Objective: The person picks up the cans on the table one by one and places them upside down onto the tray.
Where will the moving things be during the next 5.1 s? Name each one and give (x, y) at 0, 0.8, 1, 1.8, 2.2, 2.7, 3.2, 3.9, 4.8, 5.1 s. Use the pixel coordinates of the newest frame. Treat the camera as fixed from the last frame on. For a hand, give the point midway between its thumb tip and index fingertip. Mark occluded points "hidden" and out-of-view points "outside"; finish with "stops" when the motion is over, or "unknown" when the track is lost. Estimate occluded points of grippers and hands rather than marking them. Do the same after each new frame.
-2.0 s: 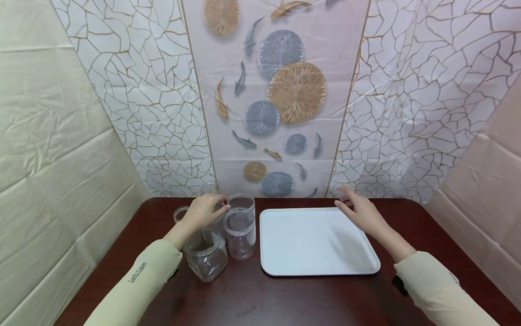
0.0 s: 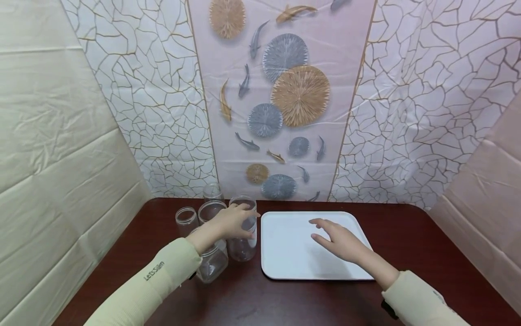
tall round clear plastic jar: (241, 238) (239, 236) (239, 234) (243, 225) (248, 214) (253, 197) (263, 194) (272, 201) (284, 210) (286, 212)
left hand: (263, 225) (256, 222) (254, 222) (253, 213) (252, 203) (251, 185) (252, 183) (259, 190) (269, 199) (272, 202)
right hand: (315, 227) (313, 227) (311, 226) (319, 217) (327, 204) (338, 192) (336, 189) (331, 190) (318, 198) (314, 203)

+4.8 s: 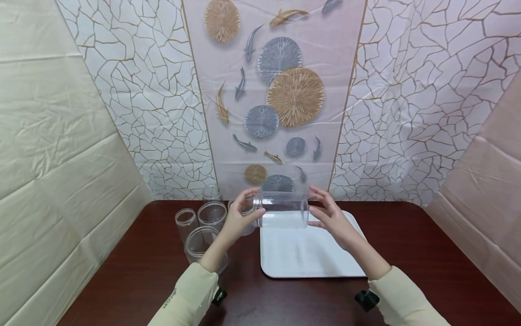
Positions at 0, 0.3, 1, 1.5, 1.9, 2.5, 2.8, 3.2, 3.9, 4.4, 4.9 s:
tall round clear plastic jar: (281, 209) (284, 211) (286, 216) (287, 216) (290, 214) (300, 211) (305, 209) (311, 209) (318, 208) (332, 209) (335, 208)
left hand: (267, 199) (269, 201) (272, 205) (272, 207) (267, 207) (259, 213) (253, 217) (245, 223) (233, 232) (232, 236) (222, 237)
right hand: (314, 196) (310, 201) (308, 206) (309, 206) (312, 204) (321, 199) (328, 197) (332, 197) (330, 196) (340, 194) (343, 193)

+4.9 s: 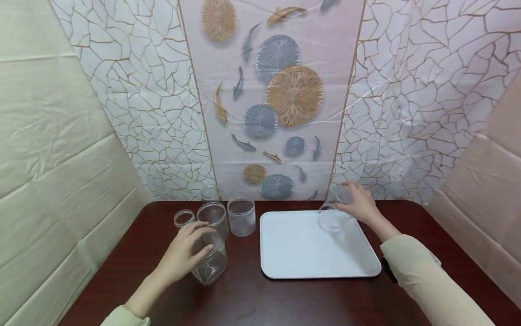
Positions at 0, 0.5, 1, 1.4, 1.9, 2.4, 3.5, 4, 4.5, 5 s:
right hand: (343, 193) (343, 195) (341, 197) (340, 197) (339, 197) (336, 194) (322, 186) (323, 191) (323, 193) (322, 197)

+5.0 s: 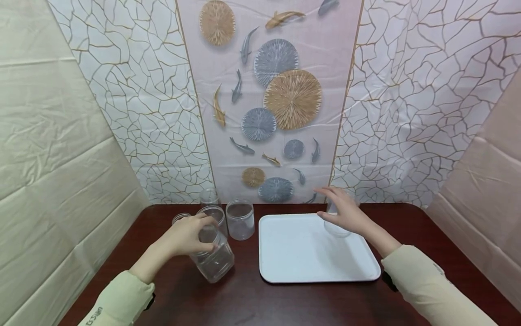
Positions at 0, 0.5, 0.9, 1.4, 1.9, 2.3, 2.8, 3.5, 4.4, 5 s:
square clear plastic jar: (211, 254) (218, 240) (221, 230) (226, 216) (234, 205) (242, 200) (257, 200) (272, 200) (281, 204) (283, 207)
left hand: (223, 236) (223, 224) (221, 216) (218, 201) (225, 192) (228, 189) (240, 190) (252, 189) (260, 192) (261, 196)
right hand: (320, 200) (323, 197) (325, 195) (327, 192) (333, 190) (333, 189) (325, 190) (311, 189) (308, 189) (309, 193)

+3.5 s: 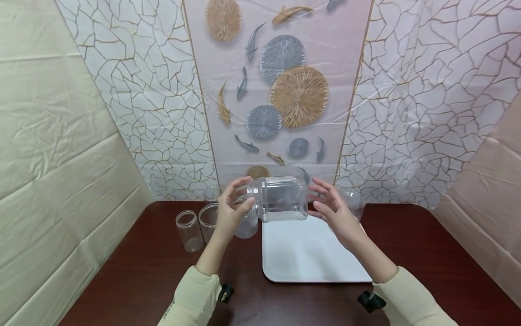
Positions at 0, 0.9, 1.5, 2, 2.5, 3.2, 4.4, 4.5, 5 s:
square clear plastic jar: (277, 199) (286, 204) (288, 207) (285, 215) (289, 217) (306, 219) (330, 233) (332, 233) (339, 233)
left hand: (257, 188) (265, 191) (266, 195) (262, 205) (248, 211) (231, 216) (209, 221) stops
right hand: (317, 189) (314, 189) (315, 193) (311, 198) (314, 200) (328, 201) (339, 212) (340, 213) (343, 213)

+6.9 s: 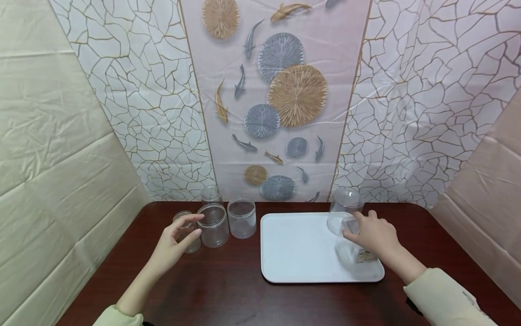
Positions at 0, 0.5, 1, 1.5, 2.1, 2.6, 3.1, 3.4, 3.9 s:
left hand: (207, 223) (208, 224) (207, 222) (208, 221) (213, 219) (221, 215) (239, 217) (246, 215) (257, 209)
right hand: (353, 223) (353, 222) (354, 223) (352, 220) (347, 216) (339, 207) (326, 214) (320, 219) (313, 229)

